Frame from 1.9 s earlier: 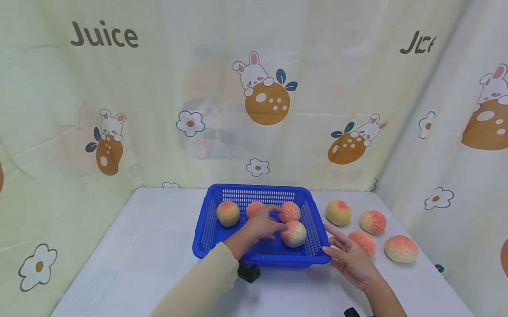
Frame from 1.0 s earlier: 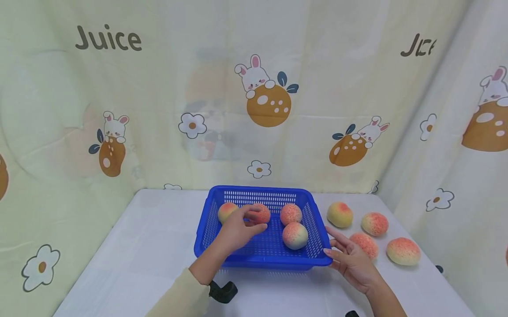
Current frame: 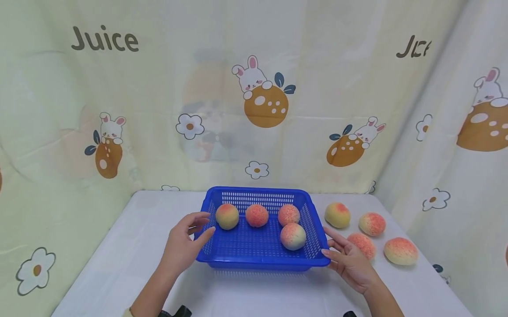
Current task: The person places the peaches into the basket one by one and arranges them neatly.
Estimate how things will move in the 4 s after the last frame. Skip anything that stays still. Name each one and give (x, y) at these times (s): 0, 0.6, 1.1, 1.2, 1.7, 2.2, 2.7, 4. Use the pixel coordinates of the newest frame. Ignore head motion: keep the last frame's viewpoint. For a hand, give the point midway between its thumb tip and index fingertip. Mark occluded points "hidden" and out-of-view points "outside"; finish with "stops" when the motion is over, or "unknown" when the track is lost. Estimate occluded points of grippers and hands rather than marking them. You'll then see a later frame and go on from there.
left hand: (222, 220) (206, 223) (207, 225) (207, 225) stops
right hand: (329, 235) (329, 235) (329, 233) (330, 232) (337, 228) (345, 226) (353, 225) (369, 231)

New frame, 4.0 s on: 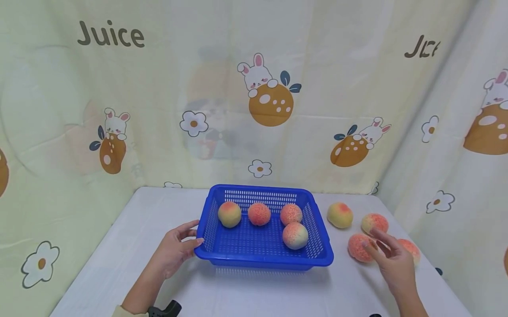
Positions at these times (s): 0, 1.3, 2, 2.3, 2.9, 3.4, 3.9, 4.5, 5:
pink speckled peach: (361, 247) (363, 247) (362, 247) (360, 246) (355, 245) (353, 243) (351, 240) (350, 234) (344, 230)
right hand: (372, 232) (364, 237) (364, 236) (363, 236) (357, 235) (354, 233) (352, 229) (350, 223) (345, 218)

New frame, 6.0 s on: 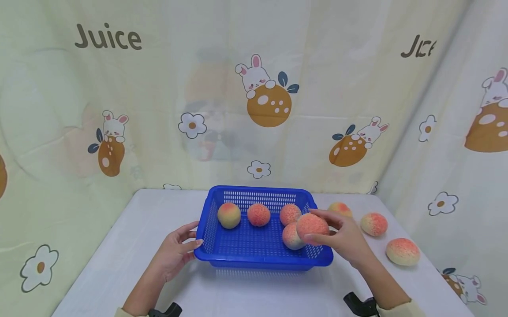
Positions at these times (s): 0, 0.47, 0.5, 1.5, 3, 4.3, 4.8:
pink speckled peach: (313, 228) (300, 229) (300, 229) (280, 231) (263, 234) stops
right hand: (314, 219) (303, 220) (303, 220) (283, 223) (267, 225) stops

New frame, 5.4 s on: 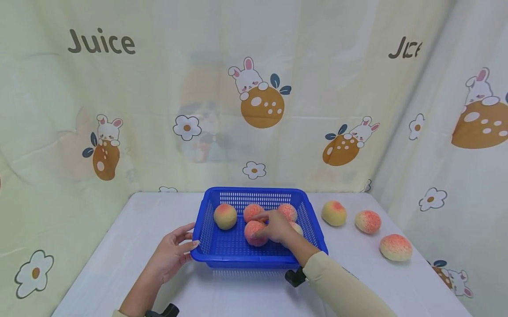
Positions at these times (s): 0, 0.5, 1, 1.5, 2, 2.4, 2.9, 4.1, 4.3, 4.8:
right hand: (259, 225) (260, 225) (261, 226) (261, 225) (263, 223) (268, 221) (286, 219) (349, 220) (359, 222) (382, 224)

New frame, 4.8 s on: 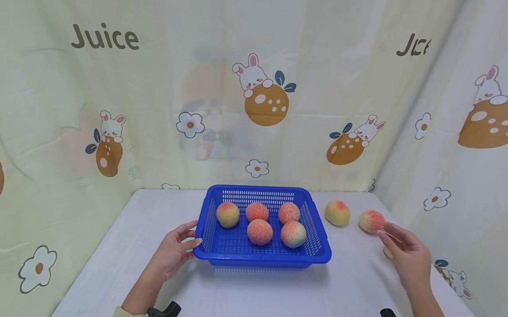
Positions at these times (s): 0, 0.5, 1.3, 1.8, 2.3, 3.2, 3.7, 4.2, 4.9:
pink and cream peach: (395, 250) (395, 250) (400, 248) (399, 248) (399, 247) (398, 249) (395, 250) (387, 248) (374, 246)
right hand: (386, 225) (404, 227) (407, 233) (406, 235) (405, 236) (405, 238) (400, 237) (392, 234) (379, 232)

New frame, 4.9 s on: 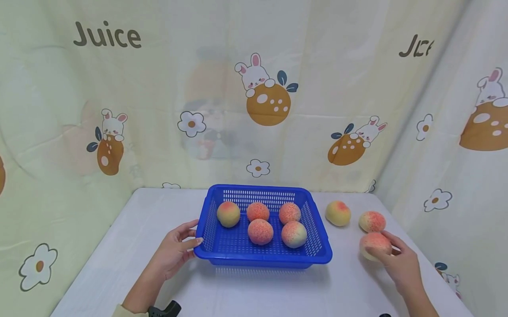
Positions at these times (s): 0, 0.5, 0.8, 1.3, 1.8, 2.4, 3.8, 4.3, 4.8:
pink and cream peach: (375, 247) (369, 243) (365, 240) (360, 237) (351, 233) (341, 232) (304, 228) (295, 228) (285, 227)
right hand: (379, 233) (374, 231) (370, 229) (362, 225) (356, 222) (346, 220) (309, 219) (300, 218) (290, 217)

